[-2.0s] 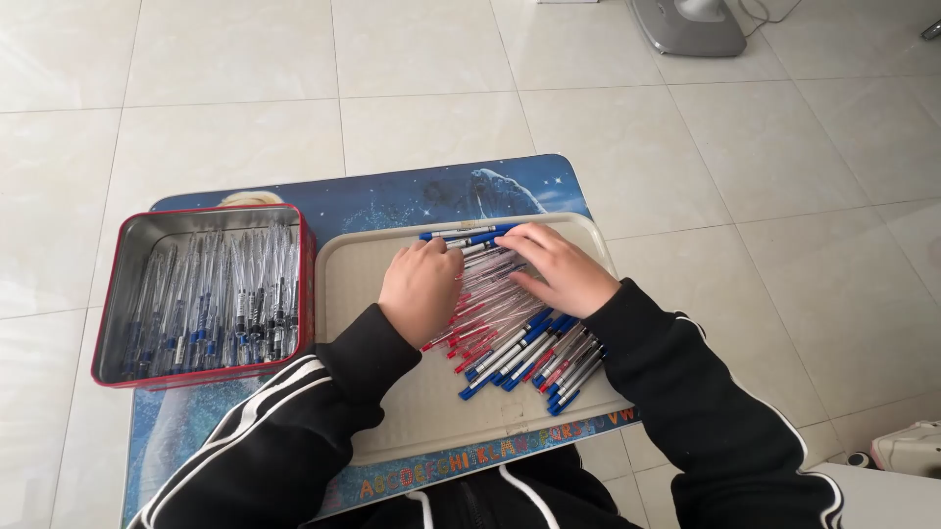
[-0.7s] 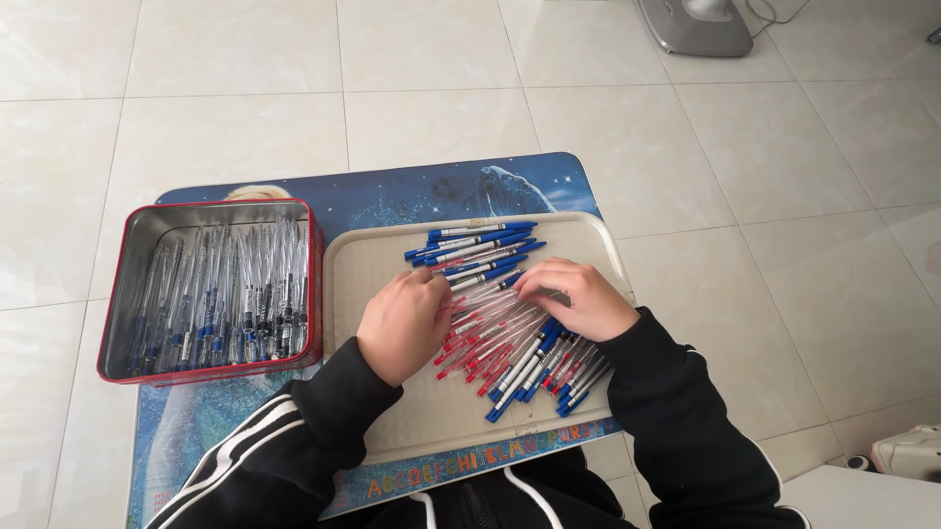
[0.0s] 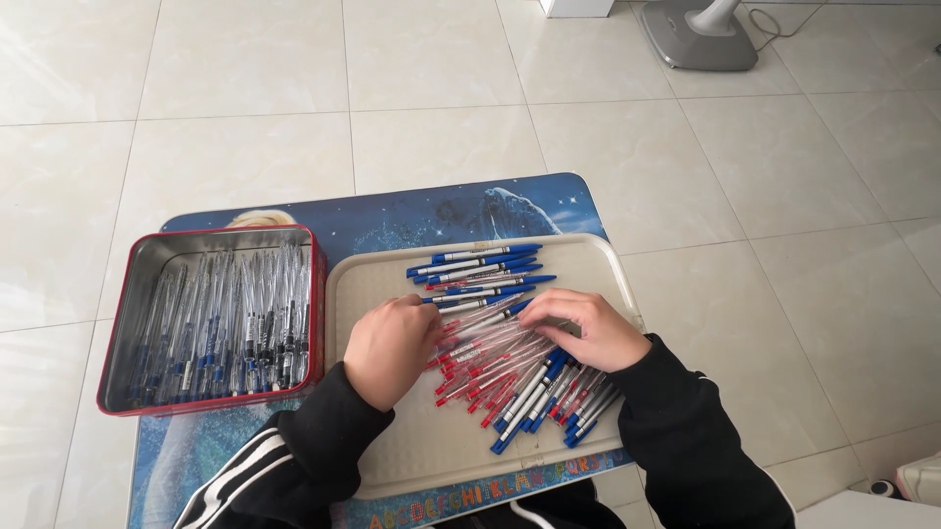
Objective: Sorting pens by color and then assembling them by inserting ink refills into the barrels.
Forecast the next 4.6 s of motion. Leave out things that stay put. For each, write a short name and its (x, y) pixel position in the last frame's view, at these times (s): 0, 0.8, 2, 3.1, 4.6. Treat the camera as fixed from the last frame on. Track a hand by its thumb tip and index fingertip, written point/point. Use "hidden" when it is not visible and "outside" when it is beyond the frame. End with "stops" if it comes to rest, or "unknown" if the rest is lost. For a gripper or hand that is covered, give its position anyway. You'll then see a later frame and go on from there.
bunch of clear pens with red ends: (487, 361) (489, 361) (482, 361) (485, 358) (506, 341)
left hand: (435, 334)/(433, 332) (423, 339)/(428, 331) (421, 295)/(429, 286) (457, 371)/(468, 317) (497, 386)/(476, 330)
right hand: (535, 325)/(518, 328) (539, 321)/(522, 324) (519, 333)/(497, 325) (526, 332)/(504, 335) (532, 358)/(517, 312)

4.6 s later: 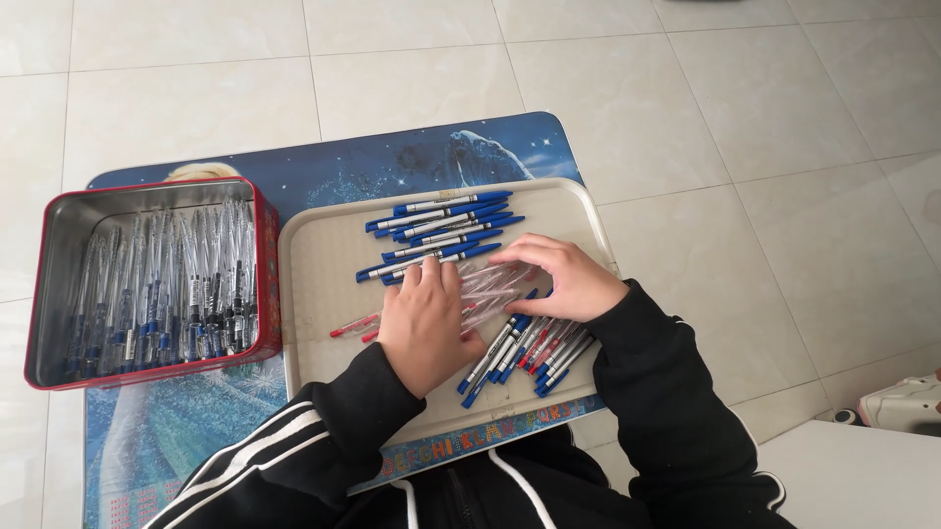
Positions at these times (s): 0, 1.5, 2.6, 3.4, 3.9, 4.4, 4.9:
bunch of clear pens with red ends: (478, 294) (404, 321) (413, 314) (380, 346) (405, 362) (405, 365) (362, 400)
left hand: (469, 341)/(446, 285) (427, 353)/(422, 340) (407, 354)/(403, 283) (434, 361)/(411, 312) (440, 469)/(382, 274) (422, 410)/(364, 307) (420, 416)/(378, 359)
right hand: (504, 310)/(488, 263) (369, 379)/(385, 311) (460, 330)/(473, 303) (375, 347)/(398, 329) (378, 352)/(399, 353) (338, 385)/(360, 382) (322, 422)/(339, 416)

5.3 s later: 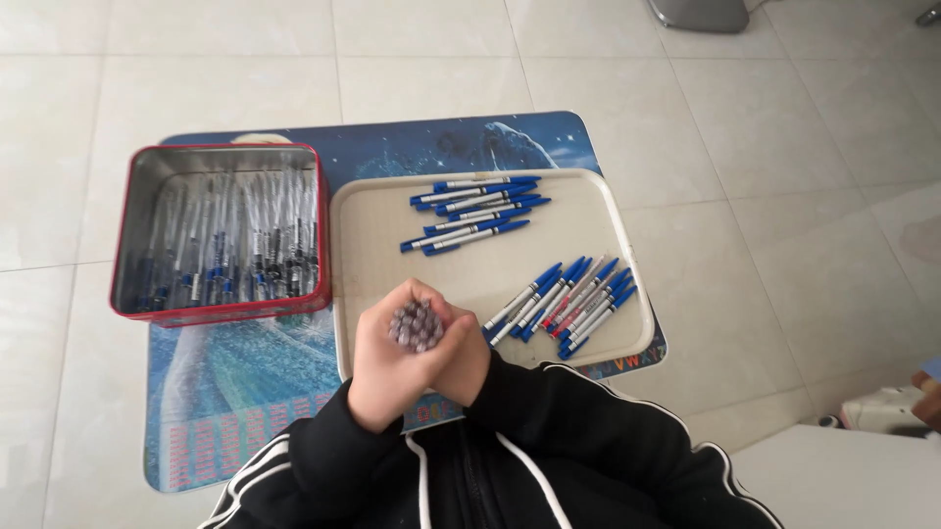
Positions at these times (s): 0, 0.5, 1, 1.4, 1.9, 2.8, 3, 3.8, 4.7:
bunch of clear pens with red ends: (416, 328) (409, 340) (410, 338) (407, 339) (400, 337) (393, 325) (392, 334) (392, 331) (380, 328)
clear pen with red end: (573, 292) (573, 292) (569, 301) (558, 295) (589, 239) hidden hidden hidden hidden
clear pen with red end: (582, 300) (582, 300) (582, 300) (582, 300) (582, 300) (582, 300) (582, 300) (569, 299) (357, 381)
left hand: (466, 318)/(446, 322) (464, 332)/(446, 338) (457, 328)/(437, 340) (453, 325)/(432, 339) (447, 323)/(432, 336) (425, 303)/(424, 317) (433, 309)/(426, 312) (435, 310)/(429, 313) (426, 301)/(414, 319)
right hand: (386, 346)/(394, 338) (394, 390)/(409, 292) (595, 268)/(607, 271) (552, 272)/(574, 290) (588, 245)/(579, 251) (535, 303)/(521, 298) (628, 266)/(628, 274) (584, 264)/(597, 236) (428, 331)/(410, 300)

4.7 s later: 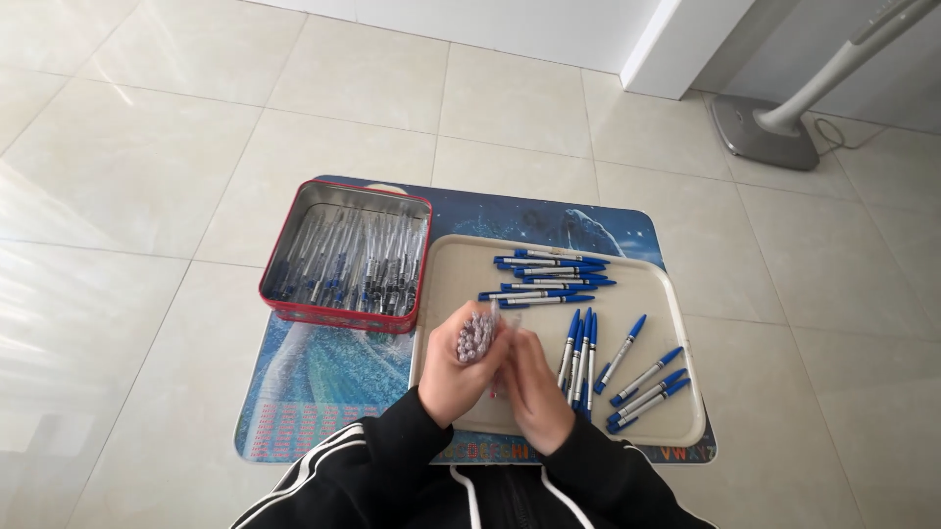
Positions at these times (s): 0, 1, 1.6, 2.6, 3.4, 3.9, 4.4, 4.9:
bunch of clear pens with red ends: (475, 339) (507, 367) (310, 224) (309, 252) stops
bunch of blue and white pens: (550, 276) (550, 276) (550, 276) (550, 276) (550, 276) (550, 287) (558, 295) (545, 285)
bunch of blue and white pens: (581, 360) (581, 360) (581, 360) (581, 360) (581, 360) (558, 364) (556, 346) (545, 348)
left hand: (509, 330)/(497, 342) (543, 391)/(525, 372) (335, 229)/(314, 225) (358, 265)/(361, 231) (612, 354)/(606, 278) (554, 327)/(528, 279) (561, 412)/(558, 295) (506, 420)/(503, 287)
right hand: (500, 359)/(488, 331) (464, 411)/(475, 350) (462, 393)/(469, 354) (480, 376)/(478, 356) (660, 386)/(616, 316) (595, 371)/(556, 339) (578, 376)/(544, 272) (602, 393)/(625, 275)

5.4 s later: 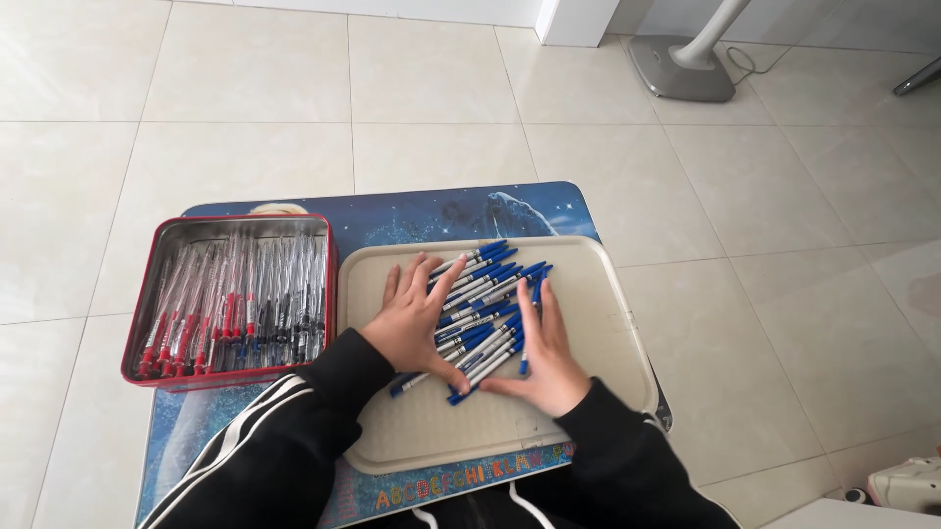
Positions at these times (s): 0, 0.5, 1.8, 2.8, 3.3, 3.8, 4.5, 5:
bunch of blue and white pens: (475, 275) (475, 272) (512, 259) (399, 286) (249, 250) (273, 268) stops
bunch of blue and white pens: (470, 348) (438, 390) (438, 390) (438, 390) (438, 390) (438, 390) (439, 347) (424, 311)
pair of blue and white pens: (526, 316) (523, 345) (527, 390) (527, 390) (527, 390) (513, 372) (501, 376) (503, 379)
left hand: (479, 399)/(464, 257) (506, 297)/(467, 260) (496, 286)/(498, 240) (429, 285)/(413, 286) (271, 254)/(241, 230) (346, 277)/(305, 257) (428, 375)/(426, 352) (449, 313)/(441, 316)
right hand: (478, 391)/(519, 279) (501, 344)/(558, 293) (501, 262)/(486, 238) (475, 320)/(471, 272) (538, 423)/(553, 335) (497, 415)/(529, 329) (529, 390)/(517, 318) (530, 374)/(498, 339)

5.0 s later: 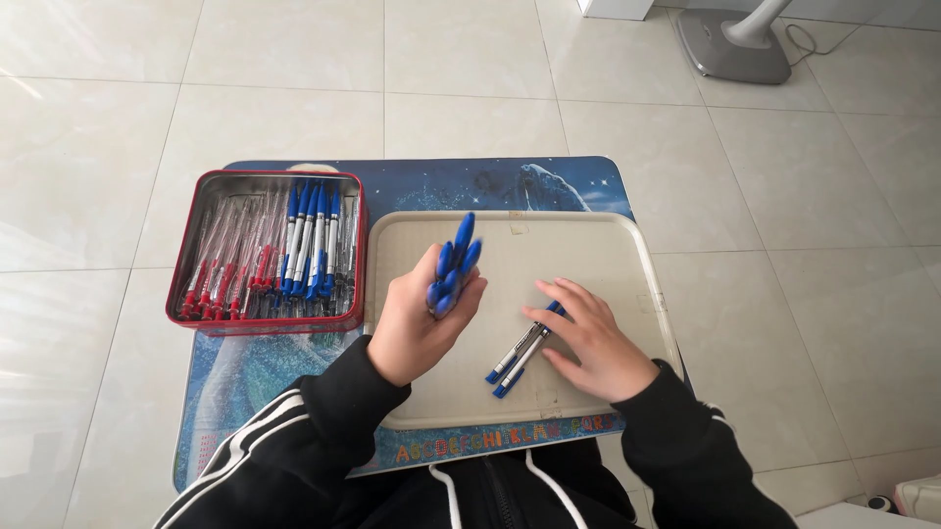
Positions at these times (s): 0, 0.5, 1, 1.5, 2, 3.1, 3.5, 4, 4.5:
bunch of blue and white pens: (453, 275) (364, 239) (329, 235) (332, 245) stops
pair of blue and white pens: (526, 348) (531, 348) (425, 277) (287, 226) (250, 238) stops
single blue and white pen: hidden hidden hidden hidden hidden hidden (469, 246) (474, 267) (467, 263)
left hand: (477, 279)/(470, 281) (394, 230)/(388, 218) (360, 235)/(304, 220) (274, 240)/(272, 220) (359, 295)/(316, 221) (332, 257)/(315, 249) (436, 264)/(441, 248) (433, 252)/(446, 290) (438, 256)/(433, 266)
right hand: (552, 349)/(522, 312) (547, 357)/(546, 355) (480, 263)/(436, 267) (334, 215)/(306, 237) (459, 372)/(438, 281) (484, 272)/(483, 261) (521, 236)/(499, 228) (507, 258)/(498, 256) (488, 267)/(488, 240)

